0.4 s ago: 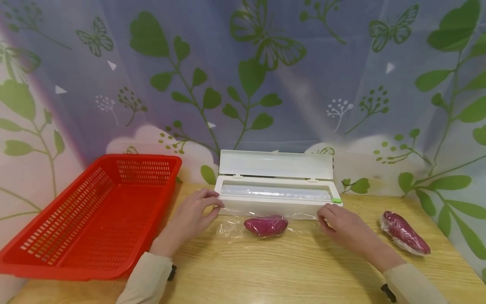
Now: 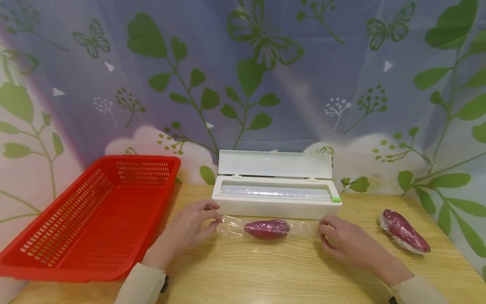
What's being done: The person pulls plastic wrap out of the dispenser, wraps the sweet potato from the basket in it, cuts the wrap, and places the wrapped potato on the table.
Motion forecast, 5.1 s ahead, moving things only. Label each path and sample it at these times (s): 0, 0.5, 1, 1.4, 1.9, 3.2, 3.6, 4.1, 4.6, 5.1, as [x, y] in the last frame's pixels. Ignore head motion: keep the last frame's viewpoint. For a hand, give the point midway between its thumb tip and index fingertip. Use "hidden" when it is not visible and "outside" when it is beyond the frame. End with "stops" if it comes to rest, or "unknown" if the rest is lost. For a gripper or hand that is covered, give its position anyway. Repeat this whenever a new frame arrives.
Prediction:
purple sweet potato: [267, 229] [268, 239] [269, 239] [267, 233] [269, 227] [272, 234] [276, 236] [279, 238] [281, 237] [278, 239]
clear plastic wrap sheet: [268, 228] [268, 239] [271, 239] [269, 233] [269, 227] [272, 234] [276, 236] [278, 238] [281, 237] [278, 239]
left hand: [221, 220] [224, 225] [261, 235] [262, 228] [262, 222] [262, 230] [260, 228] [256, 228] [265, 224] [263, 230]
right hand: [315, 233] [311, 242] [295, 231] [284, 222] [284, 222] [279, 229] [283, 229] [288, 233] [288, 231] [284, 231]

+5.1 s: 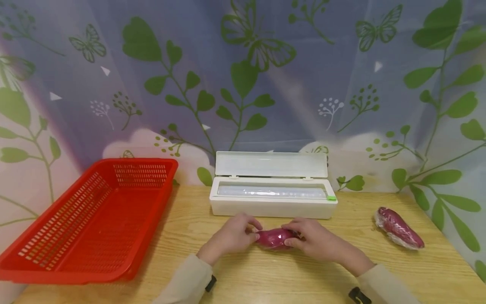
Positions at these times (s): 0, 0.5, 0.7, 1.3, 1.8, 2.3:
purple sweet potato: [275, 238] [275, 237] [275, 237] [276, 236] [276, 237] [302, 238]
clear plastic wrap sheet: [275, 238] [275, 237] [275, 237] [276, 236] [276, 237] [302, 238]
left hand: [260, 229] [265, 231] [265, 231] [265, 229] [264, 230] [247, 231]
right hand: [280, 230] [281, 232] [280, 230] [281, 236] [280, 236] [305, 236]

